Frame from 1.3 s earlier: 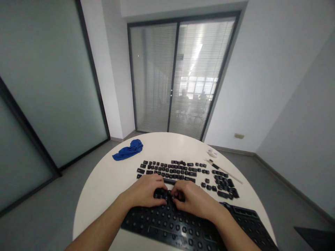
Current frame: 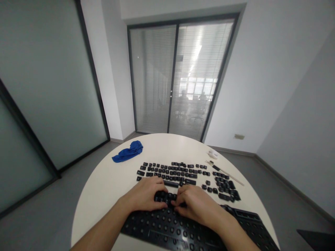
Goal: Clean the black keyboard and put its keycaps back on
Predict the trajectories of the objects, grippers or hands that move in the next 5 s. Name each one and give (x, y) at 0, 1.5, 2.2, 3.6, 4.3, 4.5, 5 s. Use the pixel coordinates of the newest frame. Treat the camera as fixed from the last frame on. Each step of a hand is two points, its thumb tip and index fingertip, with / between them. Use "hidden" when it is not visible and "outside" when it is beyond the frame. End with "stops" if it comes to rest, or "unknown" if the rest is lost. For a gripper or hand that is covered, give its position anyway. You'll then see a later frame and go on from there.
black keycap: (173, 164) (171, 161) (175, 195) (176, 201) (178, 203) (178, 203) (180, 206)
left hand: (165, 207)/(167, 195) (170, 210)/(172, 195) (169, 209)/(170, 195) (169, 210)/(170, 196) (176, 212)/(179, 197) stops
right hand: (177, 207)/(177, 213) (171, 162)/(171, 158) (180, 199)/(176, 194) (182, 209)/(177, 207) (185, 207)/(184, 215) (186, 207)/(185, 214) (186, 216)/(182, 214)

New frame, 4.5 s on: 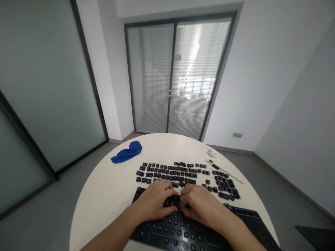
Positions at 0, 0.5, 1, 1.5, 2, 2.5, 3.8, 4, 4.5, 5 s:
black keycap: (176, 163) (176, 163) (176, 163) (176, 163) (173, 162) (171, 175) (171, 201) (171, 202) (173, 199) (173, 201)
left hand: (176, 212)/(179, 198) (177, 211)/(179, 198) (168, 208)/(171, 196) (165, 207)/(169, 194) stops
right hand: (186, 207)/(185, 215) (186, 216)/(183, 214) (184, 242)/(172, 208) (185, 168)/(182, 168) (175, 164)/(172, 162) (173, 179)/(170, 176) (175, 208)/(171, 204) (176, 209)/(171, 205) (176, 202)/(174, 204) (178, 205)/(176, 206)

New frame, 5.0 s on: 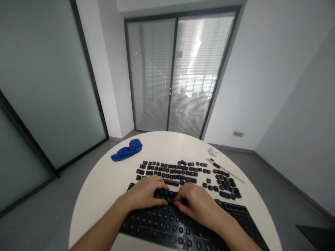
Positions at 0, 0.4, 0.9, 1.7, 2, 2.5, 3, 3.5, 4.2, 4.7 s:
black keycap: (179, 162) (179, 162) (179, 162) (179, 162) (179, 162) (179, 162) (179, 162) (179, 162) (176, 174) (178, 200)
right hand: (178, 203)/(176, 205) (178, 206)/(175, 204) (178, 204)/(177, 202) (176, 204)/(177, 206) (176, 204)/(181, 211) (180, 208)/(182, 214) (182, 199)/(178, 203) (182, 159)/(179, 157) (177, 177)/(174, 173) (181, 207)/(177, 203)

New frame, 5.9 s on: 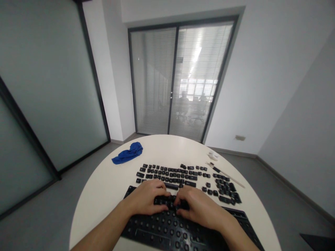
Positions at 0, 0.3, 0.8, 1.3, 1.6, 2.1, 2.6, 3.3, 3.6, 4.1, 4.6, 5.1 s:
black keycap: (182, 165) (182, 165) (182, 165) (182, 165) (182, 165) (182, 165) (182, 165) (179, 164) (175, 179) (180, 206) stops
right hand: (181, 212)/(176, 208) (181, 212)/(176, 207) (181, 211)/(178, 207) (180, 210)/(180, 212) (181, 209)/(180, 212) (182, 209)/(181, 212) (187, 168)/(186, 168) (178, 164)/(177, 162) (178, 181)/(175, 179) (182, 212)/(181, 209) (184, 211)/(183, 208) (187, 212)/(183, 206)

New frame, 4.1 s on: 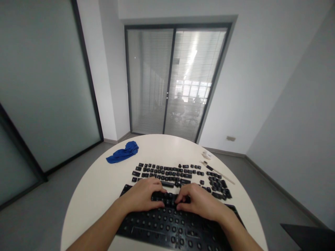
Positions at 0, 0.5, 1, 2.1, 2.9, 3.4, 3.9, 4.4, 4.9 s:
black keycap: (176, 203) (178, 202) (178, 202) (178, 196) (177, 203) (177, 204) (177, 204) hidden hidden
left hand: (163, 207)/(166, 195) (163, 208)/(166, 195) (163, 207)/(166, 195) (163, 207)/(166, 196) (163, 208)/(166, 195) (162, 208)/(167, 195) (163, 208)/(166, 195) (158, 203)/(162, 191) (158, 203)/(161, 191)
right hand: (179, 208)/(177, 206) (180, 207)/(179, 205) (182, 207)/(179, 203) (179, 200)/(178, 199) (179, 206)/(178, 204) (179, 207)/(182, 207) (180, 209)/(181, 209) (182, 166)/(179, 163) (182, 166)/(180, 165)

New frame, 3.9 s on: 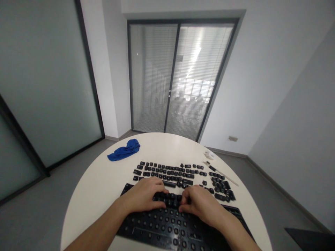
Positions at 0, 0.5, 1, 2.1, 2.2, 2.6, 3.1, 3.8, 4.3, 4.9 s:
black keycap: (182, 165) (182, 165) (181, 165) (178, 198) (178, 199) (180, 201) (179, 201) (180, 201) (180, 202) hidden
left hand: (165, 209)/(168, 195) (159, 203)/(163, 191) stops
right hand: (182, 210)/(183, 210) (184, 166)/(181, 163) (184, 165)/(181, 164) (181, 202)/(178, 197) (181, 204)/(178, 199) (183, 205)/(179, 201) (182, 206)/(179, 202) (183, 205)/(183, 204) (183, 206)/(183, 206) (185, 197)/(182, 198)

